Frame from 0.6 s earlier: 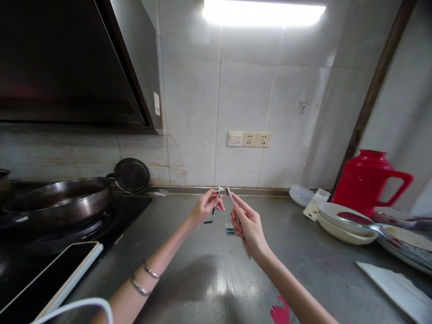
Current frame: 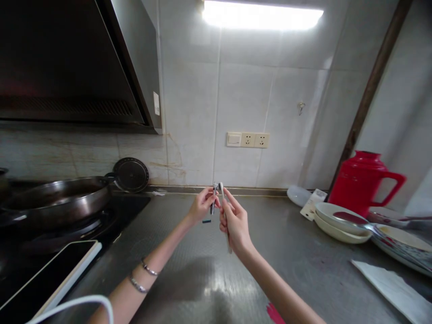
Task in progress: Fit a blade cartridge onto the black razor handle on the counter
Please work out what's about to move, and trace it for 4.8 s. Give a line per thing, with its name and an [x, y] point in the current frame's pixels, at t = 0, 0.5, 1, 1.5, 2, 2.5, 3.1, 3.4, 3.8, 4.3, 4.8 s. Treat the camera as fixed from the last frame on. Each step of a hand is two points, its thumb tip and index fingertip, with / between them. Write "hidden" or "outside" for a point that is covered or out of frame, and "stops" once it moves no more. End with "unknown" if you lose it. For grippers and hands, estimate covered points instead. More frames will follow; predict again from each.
white toothbrush: [225, 215] [226, 216] [228, 213] [223, 218] [220, 222] [218, 221] [220, 218] [222, 213] [228, 208] [249, 195] [248, 197]
left hand: [217, 196]/[218, 194] [216, 195]/[217, 194] [219, 198]/[219, 198] [217, 198]/[218, 197] [216, 196]/[217, 196] [217, 197]/[217, 197] [218, 197]/[218, 198] [216, 196]/[217, 197] [213, 194]/[216, 195] [218, 198]/[214, 200] [221, 199]/[222, 202]
right hand: [223, 199]/[224, 189] [224, 198]/[226, 188] [226, 199]/[228, 190] [224, 202]/[224, 193] [221, 203]/[221, 193] [220, 203]/[221, 194] [221, 199]/[221, 192] [223, 198]/[223, 190] [230, 195]/[229, 185] [244, 193]/[239, 190] [240, 194]/[245, 205]

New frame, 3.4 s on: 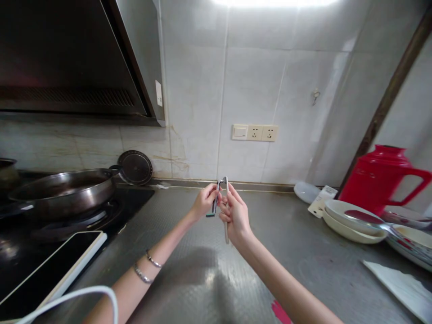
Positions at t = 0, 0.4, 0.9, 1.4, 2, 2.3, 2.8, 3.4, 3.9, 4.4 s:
black and silver razor handle: [215, 199] [213, 198] [216, 197] [219, 197] [222, 201] [221, 200] [224, 202] [223, 204] [226, 206] [223, 209]
white toothbrush: [226, 209] [233, 203] [256, 190] [254, 192] [251, 196] [248, 197] [256, 195] [247, 199] [250, 193] [253, 191]
left hand: [220, 190]/[221, 192] [217, 188]/[220, 190] [223, 192]/[218, 194] [226, 194]/[227, 196] [231, 202]/[228, 203] [231, 202]/[228, 202] [232, 204]/[230, 204] [230, 202]/[235, 202] stops
right hand: [227, 193]/[228, 184] [235, 190]/[235, 179] [251, 188]/[245, 185] [246, 189]/[251, 201] [240, 202]/[248, 207] [238, 204]/[243, 207] [244, 197]/[250, 202] [240, 202]/[243, 205] [241, 197]/[246, 202] [241, 193]/[245, 199]

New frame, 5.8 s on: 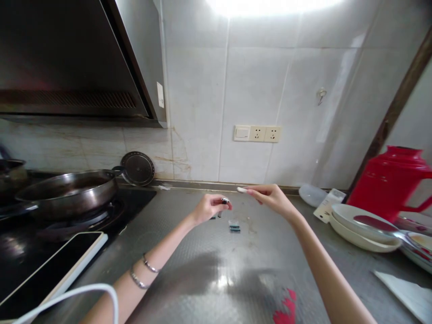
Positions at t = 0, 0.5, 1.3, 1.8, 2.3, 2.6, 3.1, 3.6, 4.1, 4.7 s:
black and silver razor handle: [222, 206] [220, 203] [221, 202] [221, 201] [221, 201] [221, 200] [221, 201] [220, 201] [218, 208] [218, 225]
white toothbrush: [258, 193] [249, 204] [252, 204] [252, 198] [247, 209] [246, 207] [249, 208] [250, 207] [260, 200] [236, 205]
left hand: [230, 208]/[231, 208] [226, 205]/[230, 201] [226, 205]/[230, 204] [225, 204]/[228, 200] [224, 203]/[228, 201] [224, 204]/[228, 203] [222, 203]/[227, 203] [224, 204]/[227, 203] [226, 200]/[223, 200] [223, 214]/[221, 219]
right hand: [249, 192]/[244, 193] [234, 205]/[247, 215] [232, 205]/[246, 215] [236, 198]/[244, 208] [230, 205]/[245, 215] [229, 202]/[245, 214] [229, 205]/[247, 214] [232, 206]/[249, 215] [244, 199]/[253, 209] [229, 204]/[236, 214]

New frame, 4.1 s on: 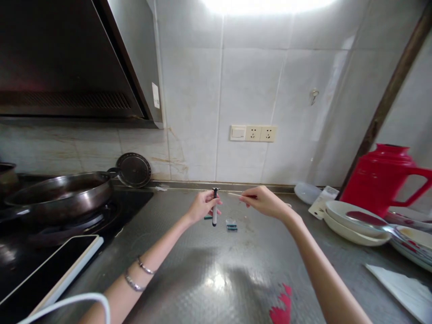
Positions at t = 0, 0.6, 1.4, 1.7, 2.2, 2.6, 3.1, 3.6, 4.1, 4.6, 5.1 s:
black and silver razor handle: [215, 208] [215, 224] [213, 229] [210, 221] [214, 223] [215, 222] [215, 220] [217, 221] [217, 223] [215, 221] [214, 221]
white toothbrush: [256, 199] [232, 204] [230, 206] [225, 221] [222, 234] [221, 243] [220, 253] [225, 243] [226, 253] [227, 248] [233, 226]
left hand: [222, 199]/[219, 200] [220, 214]/[218, 218] [223, 219]/[216, 218] [219, 213]/[214, 212] [221, 217]/[219, 214] [223, 218]/[219, 216] [222, 217]/[220, 214] [224, 219]/[220, 216] [226, 218]/[221, 216] [223, 216]/[219, 214] [221, 210]/[216, 211]
right hand: [240, 198]/[249, 208] [225, 204]/[233, 214] [223, 203]/[228, 213] [216, 203]/[216, 212] [218, 217]/[217, 229] [221, 221]/[218, 232] [219, 226]/[216, 238] [223, 225]/[220, 237] [225, 227]/[223, 240] [226, 222]/[223, 235] [230, 206]/[230, 216]

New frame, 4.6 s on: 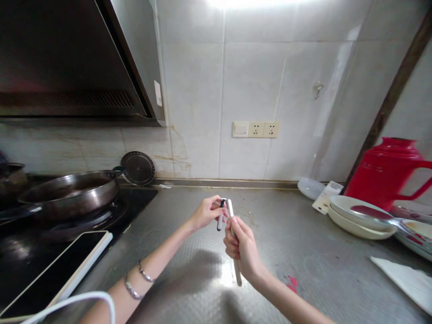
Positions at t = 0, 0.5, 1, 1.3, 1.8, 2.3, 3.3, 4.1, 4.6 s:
black and silver razor handle: [221, 215] [220, 216] [218, 221] [219, 222] stops
white toothbrush: [234, 240] [240, 220] [238, 197] [235, 205] [237, 206] [235, 207] [236, 205] stops
left hand: [229, 211]/[225, 208] [226, 205]/[222, 206] [226, 210]/[222, 217] [227, 213]/[222, 220] [228, 218]/[223, 223] [225, 218]/[224, 222] [226, 216]/[224, 217] stops
right hand: [232, 215]/[230, 229] [237, 200]/[236, 210] [234, 197]/[236, 205] [229, 205]/[237, 213] [231, 207]/[235, 214] [230, 208]/[237, 214] [231, 206]/[235, 212] stops

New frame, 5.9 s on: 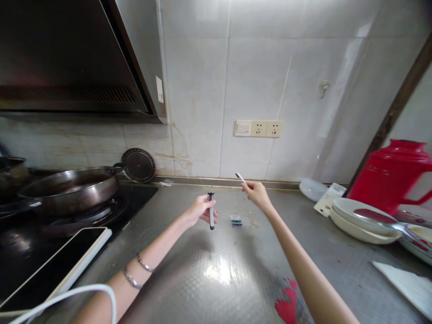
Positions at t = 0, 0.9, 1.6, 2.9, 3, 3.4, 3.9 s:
black and silver razor handle: [211, 212] [207, 202] [210, 206] [219, 215] stops
white toothbrush: [247, 186] [228, 235] stops
left hand: [217, 201]/[214, 203] [211, 192]/[208, 194] [216, 197]/[212, 198] [227, 210]/[227, 207] stops
right hand: [242, 184]/[242, 192] [228, 223]/[227, 222] [240, 215]/[239, 216] [239, 221]/[237, 222] stops

